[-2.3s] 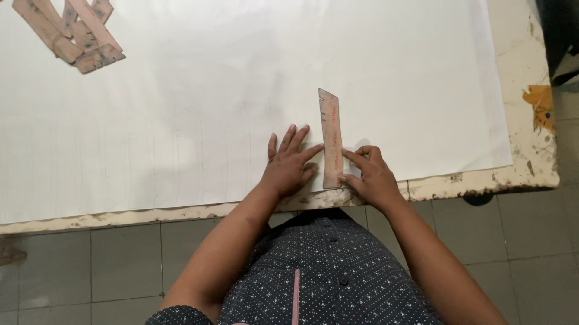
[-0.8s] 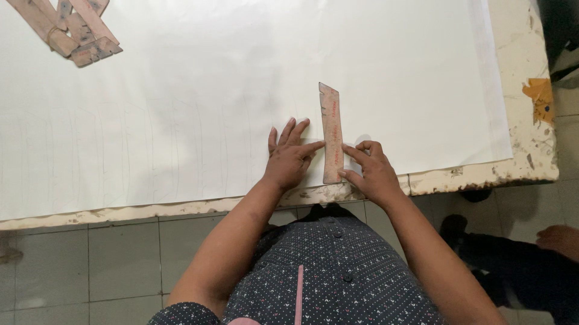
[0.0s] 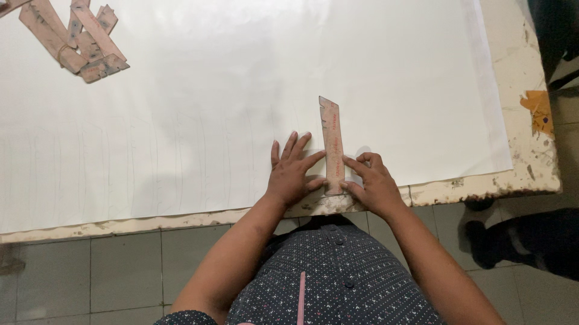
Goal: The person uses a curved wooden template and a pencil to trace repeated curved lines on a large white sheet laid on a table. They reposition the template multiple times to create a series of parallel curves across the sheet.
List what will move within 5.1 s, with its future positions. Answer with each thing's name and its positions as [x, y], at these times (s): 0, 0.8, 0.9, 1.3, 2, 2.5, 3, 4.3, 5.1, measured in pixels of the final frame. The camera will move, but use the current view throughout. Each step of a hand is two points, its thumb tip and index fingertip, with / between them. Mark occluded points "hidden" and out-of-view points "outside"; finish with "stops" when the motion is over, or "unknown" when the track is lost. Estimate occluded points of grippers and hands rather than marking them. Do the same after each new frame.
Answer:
short pencil: hidden hidden hidden hidden hidden hidden [343, 133] hidden [322, 176]
left hand: [326, 183]/[324, 153] [313, 164]/[324, 155] [313, 164]/[323, 156] [323, 180]/[323, 155] [325, 184]/[324, 154] [323, 183]/[321, 153] [350, 183]/[340, 167] [327, 186]/[334, 160] [365, 196]/[361, 178]
right hand: [343, 186]/[345, 159] [342, 186]/[343, 160] [342, 187]/[343, 160] [342, 186]/[343, 159] [342, 186]/[343, 159] [342, 184]/[342, 158] [348, 138]/[346, 136] [345, 145]/[340, 121] [320, 179]/[321, 178]

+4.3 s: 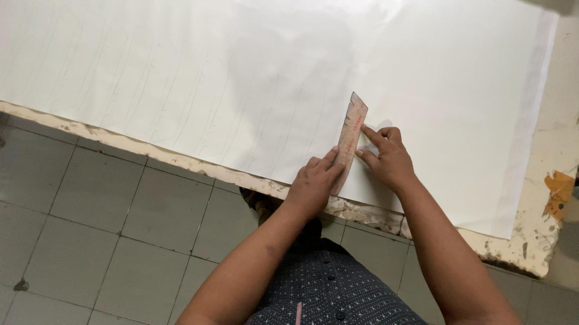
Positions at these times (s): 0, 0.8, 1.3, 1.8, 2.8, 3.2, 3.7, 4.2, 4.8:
curved wooden template: [348, 143] [347, 142] [349, 143] [351, 143] [359, 140] [362, 138] [358, 139] [356, 142] [355, 142]
short pencil: hidden [326, 173] [340, 145] [354, 118] [368, 92] [373, 85] [384, 98] [372, 152] [356, 201]
left hand: [325, 186]/[343, 163] [357, 210]/[360, 191] [356, 208]/[361, 187] [357, 170]/[352, 167] [362, 169]/[359, 164] [360, 171]/[361, 147] [355, 171]/[356, 154] [341, 163]/[356, 149] [339, 173]/[352, 148]
right hand: [359, 153]/[364, 128] [322, 175]/[323, 175] [326, 172]/[327, 172] [357, 119]/[358, 121] [370, 92]/[372, 92] [373, 83]/[375, 85] [384, 95]/[387, 95] [371, 153]/[373, 151] [356, 205]/[356, 201]

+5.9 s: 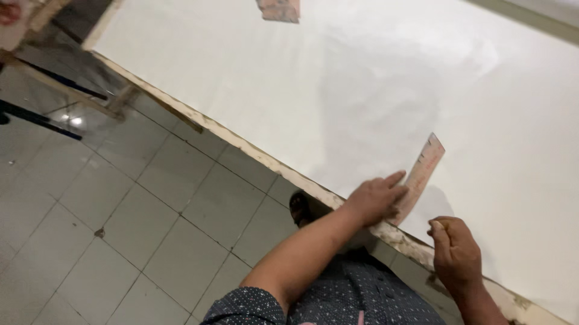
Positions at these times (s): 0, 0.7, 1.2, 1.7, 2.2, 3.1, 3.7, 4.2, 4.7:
curved wooden template: [417, 180] [415, 177] [415, 177] [415, 177] [415, 177] [417, 180] [419, 181] [447, 197] [477, 224]
short pencil: [433, 223] hidden hidden hidden hidden hidden hidden hidden [487, 233]
left hand: [393, 210]/[407, 186] [209, 80]/[204, 70] [153, 36]/[140, 29] [191, 53]/[186, 45] [234, 81]/[233, 72] [293, 137]/[301, 125] [331, 170]/[338, 157] [369, 193]/[370, 179] [393, 217]/[406, 202]
right hand: [434, 225]/[430, 224] [421, 194]/[451, 194] [421, 186]/[460, 200] [432, 194]/[454, 206] [426, 205]/[449, 214] [419, 206]/[445, 213] [404, 202]/[443, 214] [423, 217]/[456, 216] [470, 233]/[476, 230]

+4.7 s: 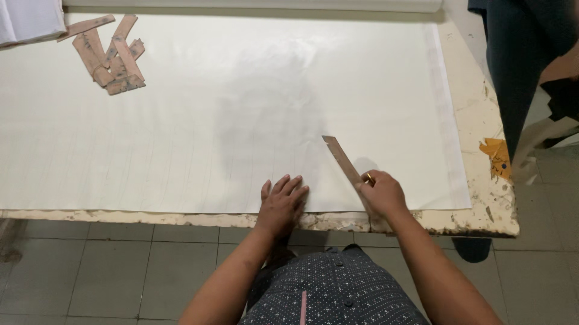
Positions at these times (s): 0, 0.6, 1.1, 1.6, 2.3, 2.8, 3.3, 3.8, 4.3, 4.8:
curved wooden template: [355, 177] [351, 175] [329, 164] [322, 164] stops
left hand: [302, 205]/[305, 188] [305, 205]/[307, 193] [314, 203]/[316, 175] stops
right hand: [358, 185]/[363, 181] [353, 194]/[367, 178] [335, 202]/[341, 179] [331, 204]/[335, 180] [331, 204]/[335, 180] [332, 204]/[337, 180] [333, 204]/[338, 181] [332, 206]/[336, 182] [331, 207]/[335, 183] [334, 203]/[336, 184]

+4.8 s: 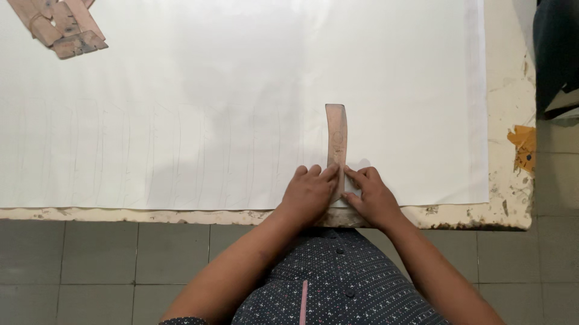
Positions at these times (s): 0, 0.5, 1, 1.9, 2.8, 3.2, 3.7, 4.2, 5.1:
short pencil: hidden [337, 153] [330, 158] [332, 99] [352, 191] [353, 199] [336, 214] [337, 198] [344, 176]
left hand: [326, 192]/[333, 178] [340, 196]/[335, 166] [339, 200]/[334, 171] [340, 191]/[339, 177] [326, 185]/[334, 164] [327, 175]/[333, 161] [328, 166]/[336, 161] [327, 164]/[335, 164] [328, 161]/[334, 169]
right hand: [346, 191]/[347, 169] [333, 155]/[336, 155] [326, 163]/[330, 164] [330, 101]/[329, 99] [354, 195]/[354, 192] [353, 203]/[351, 200] [339, 214]/[336, 210] [334, 201]/[336, 199] [341, 181]/[342, 178]

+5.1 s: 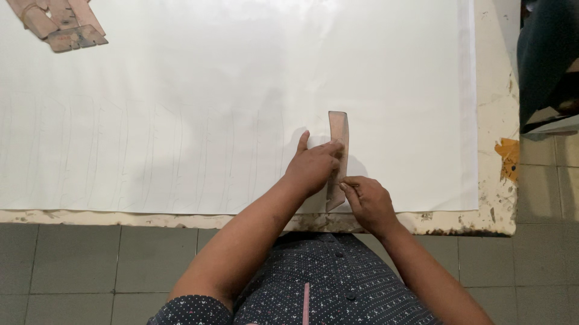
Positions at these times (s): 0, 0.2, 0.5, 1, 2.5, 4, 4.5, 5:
curved wooden template: [339, 160] [340, 160] [339, 160] [338, 160] [359, 164] stops
short pencil: [345, 183] [340, 185] [343, 178] [367, 180] [374, 187] [374, 186] [374, 187] [379, 170]
left hand: [329, 168]/[334, 175] [329, 167]/[333, 174] [329, 166]/[334, 173] [329, 179]/[331, 171] [348, 195]/[351, 159] [349, 195]/[352, 159] [349, 195]/[352, 160] [355, 198]/[356, 179]
right hand: [342, 188]/[342, 184] [340, 189]/[340, 184] [341, 181]/[342, 178] [361, 181]/[352, 183] [362, 194]/[366, 179] [362, 196]/[366, 178] [362, 197]/[366, 178] [378, 172]/[375, 165]

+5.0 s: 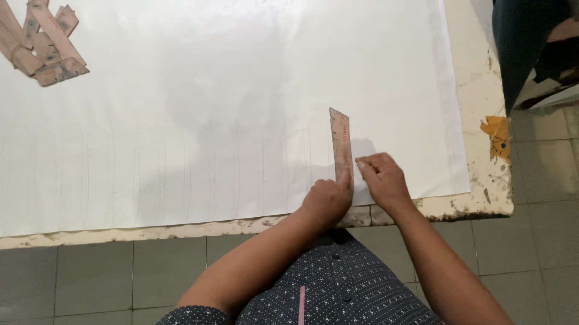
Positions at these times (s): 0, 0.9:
short pencil: [362, 162] [340, 136]
right hand: [360, 164]/[358, 158] [339, 139]/[337, 137]

